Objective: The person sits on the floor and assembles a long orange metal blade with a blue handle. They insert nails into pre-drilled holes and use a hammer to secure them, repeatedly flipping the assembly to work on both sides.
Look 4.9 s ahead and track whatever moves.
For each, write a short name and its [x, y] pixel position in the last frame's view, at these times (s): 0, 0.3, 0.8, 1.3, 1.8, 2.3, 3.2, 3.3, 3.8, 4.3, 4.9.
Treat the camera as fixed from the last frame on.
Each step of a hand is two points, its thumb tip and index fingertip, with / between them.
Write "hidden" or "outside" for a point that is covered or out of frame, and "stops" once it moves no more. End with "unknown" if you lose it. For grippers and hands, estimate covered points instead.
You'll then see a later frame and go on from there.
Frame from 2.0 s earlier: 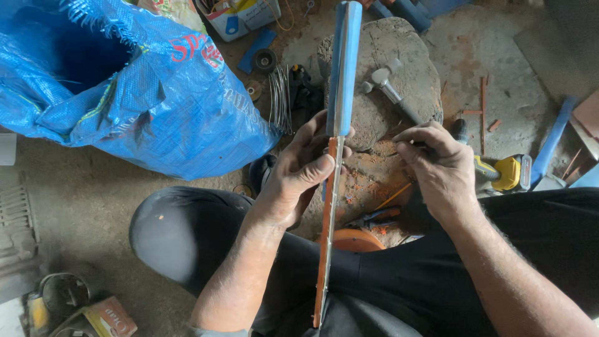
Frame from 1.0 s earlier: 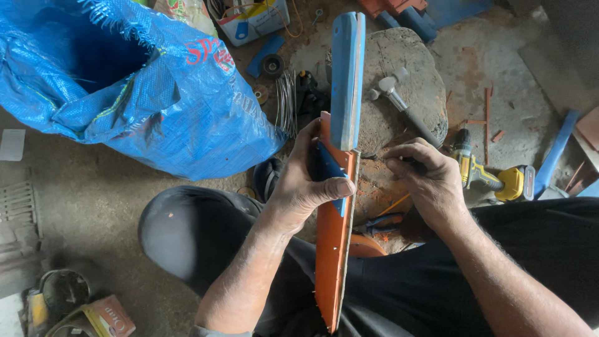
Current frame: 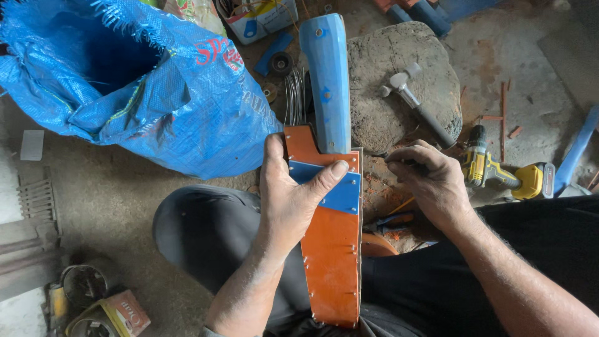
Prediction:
orange sheath with blue band: [329, 227] [323, 222] [297, 203] [288, 208] [305, 201] [333, 184] [334, 183] [328, 180] [307, 166] [344, 183] [369, 170]
long knife with blue handle: [328, 84] [320, 81] [239, 91] [236, 93] [266, 79] [326, 43] [308, 57] [293, 61] [238, 68] [320, 87] [377, 80]
left hand: [342, 166]/[310, 140] [334, 158]/[305, 133] [262, 135]/[255, 110] [245, 126]/[243, 116] [251, 122]/[257, 104] [317, 136]/[327, 118] [305, 134]/[315, 120] [293, 128]/[303, 109] [247, 123]/[270, 101] [287, 125]/[311, 109] [353, 142]/[361, 138]
right hand: [392, 170]/[388, 162] [384, 167]/[382, 158] [361, 180]/[360, 178] [338, 208]/[324, 206] [335, 244]/[318, 222] [358, 237]/[341, 210] [362, 229]/[350, 210] [363, 226]/[354, 210] [367, 229]/[354, 210] [366, 221]/[353, 194] [374, 206]/[368, 177]

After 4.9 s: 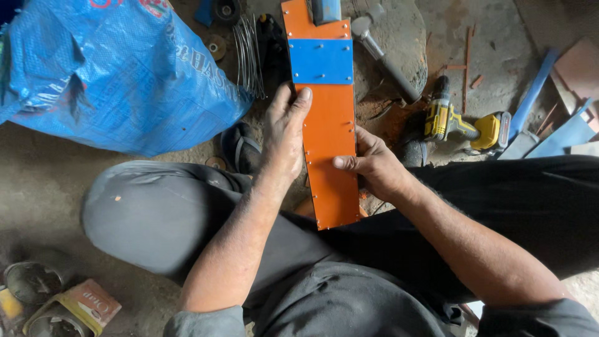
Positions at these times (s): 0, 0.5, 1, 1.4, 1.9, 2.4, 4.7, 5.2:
orange sheath with blue band: [327, 122] [311, 114] [301, 119] [212, 42] outside [199, 12] hidden [217, 5]
long knife with blue handle: [326, 9] [353, 12] [426, 95] [381, 98] [342, 109] [339, 122] [410, 243] [382, 218]
left hand: [304, 90]/[314, 84] [300, 84]/[306, 78] [335, 94]/[336, 60] outside outside outside unknown
right hand: [335, 161]/[328, 130] [398, 91]/[403, 77] [427, 96]/[433, 67] [371, 109]/[389, 89] [320, 133]/[337, 111] [326, 142]/[335, 119] [398, 251]/[406, 230] [371, 227]/[380, 203]

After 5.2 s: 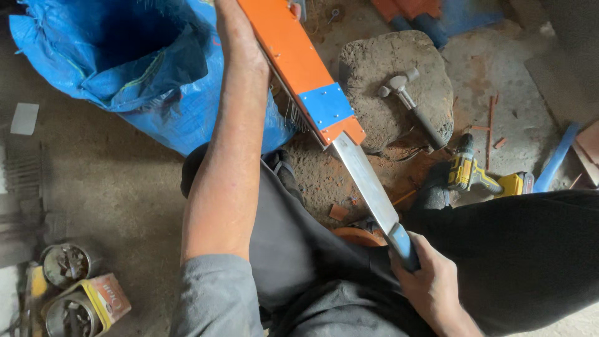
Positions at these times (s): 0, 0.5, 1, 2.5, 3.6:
orange sheath with blue band: [298, 61] [293, 69] [289, 76] [292, 68] [320, 69]
long knife with blue handle: [403, 247] [396, 240] [384, 227] [343, 193] [346, 182]
right hand: [392, 255]/[402, 233] [386, 247]/[394, 226] [372, 235]/[382, 215] [328, 211]/[334, 200] [332, 191]/[340, 181]

